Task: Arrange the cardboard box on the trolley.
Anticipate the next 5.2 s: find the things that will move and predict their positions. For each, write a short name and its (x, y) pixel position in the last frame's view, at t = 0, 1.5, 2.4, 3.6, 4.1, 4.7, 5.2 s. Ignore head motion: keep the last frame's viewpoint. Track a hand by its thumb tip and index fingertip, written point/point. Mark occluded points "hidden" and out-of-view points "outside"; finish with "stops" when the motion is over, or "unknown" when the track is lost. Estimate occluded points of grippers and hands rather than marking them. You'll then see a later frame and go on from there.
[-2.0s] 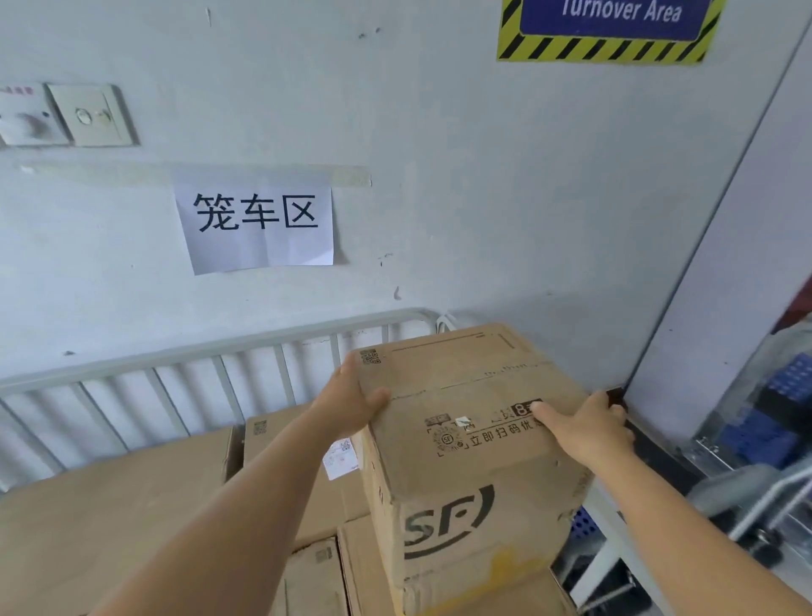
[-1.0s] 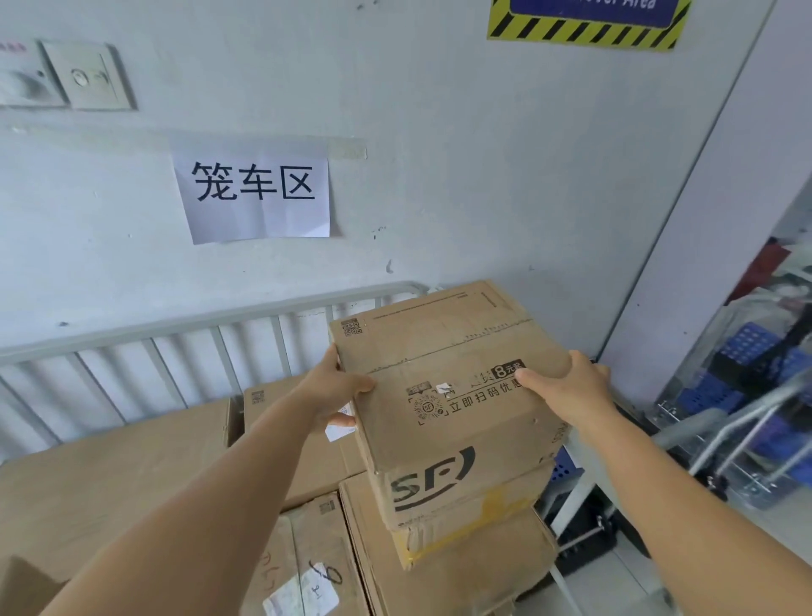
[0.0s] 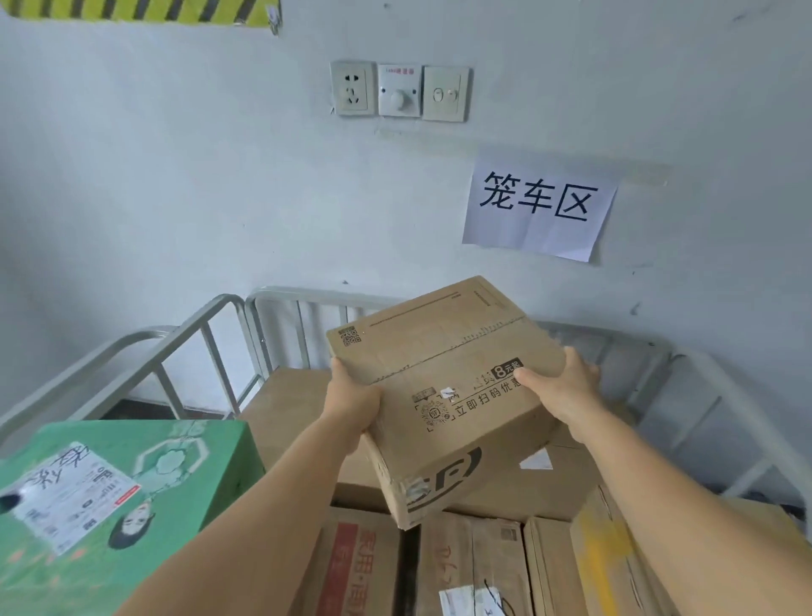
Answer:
brown SF cardboard box: (447, 394) (296, 403) (300, 377) (287, 380) stops
green printed box: (121, 514) (121, 514) (121, 514) (231, 500) (414, 439) (403, 414) (389, 410)
left hand: (380, 389)/(354, 356) (340, 416)/(309, 381) (314, 375)/(274, 346) (208, 518)/(119, 501) (386, 442)/(340, 397) (379, 402)/(380, 385) (372, 453)/(378, 398)
right hand: (517, 367)/(552, 354) (340, 382)/(357, 364) (322, 354)/(332, 344) (260, 489)/(293, 435) (438, 449)/(457, 425) (411, 424)/(447, 393) (396, 443)/(421, 400)

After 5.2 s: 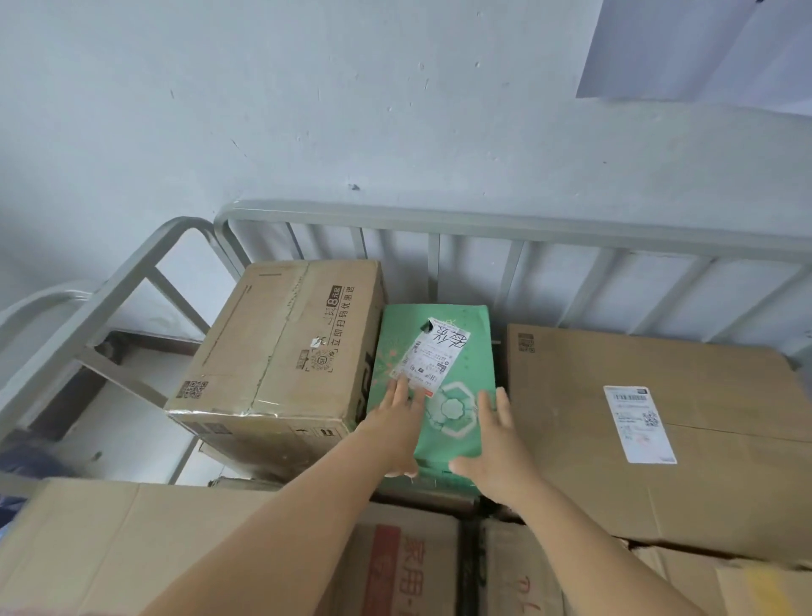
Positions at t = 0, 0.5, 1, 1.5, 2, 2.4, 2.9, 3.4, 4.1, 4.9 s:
green printed box: (434, 387) (420, 368) (421, 368) (423, 379) stops
cardboard box with red printed tape: (127, 552) (127, 552) (127, 552) (191, 570) (231, 558) (272, 552) (238, 552) stops
cardboard box with yellow tape: (765, 591) (765, 591) (765, 591) (765, 591) (765, 591) (765, 591) (765, 591) (765, 591) outside (666, 541)
left hand: (415, 469)/(418, 379) (389, 412)/(409, 361) (404, 476)/(392, 399) outside/(181, 605) outside outside/(36, 604) outside outside outside outside/(627, 563)
right hand: (451, 458)/(485, 384) (432, 431)/(468, 362) (418, 474)/(451, 415) outside/(287, 604) outside outside outside outside outside outside

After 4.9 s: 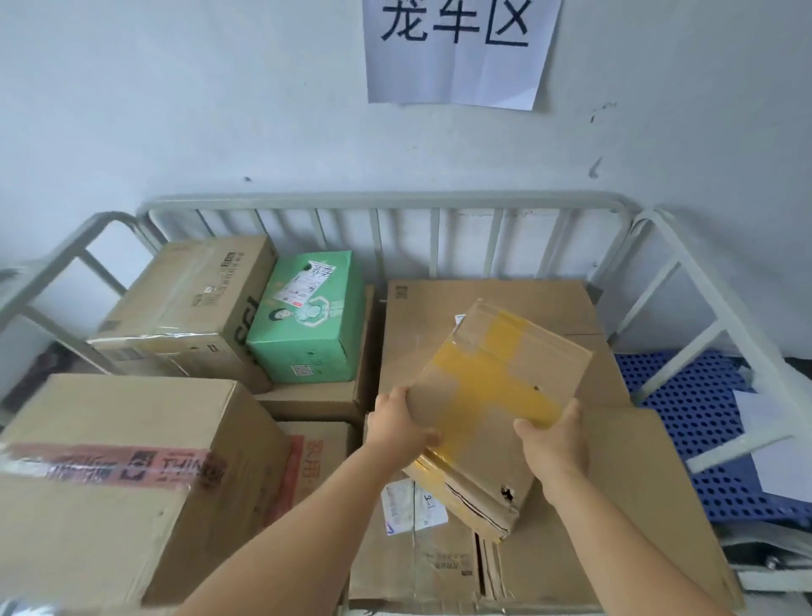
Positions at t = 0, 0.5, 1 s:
cardboard box with yellow tape: (488, 409) (431, 352) (420, 315)
left hand: (442, 437)/(411, 387) (385, 385)/(348, 354) (403, 332)/(372, 301)
right hand: (520, 419)/(576, 398) (448, 355)/(493, 317) (425, 319)/(462, 278)

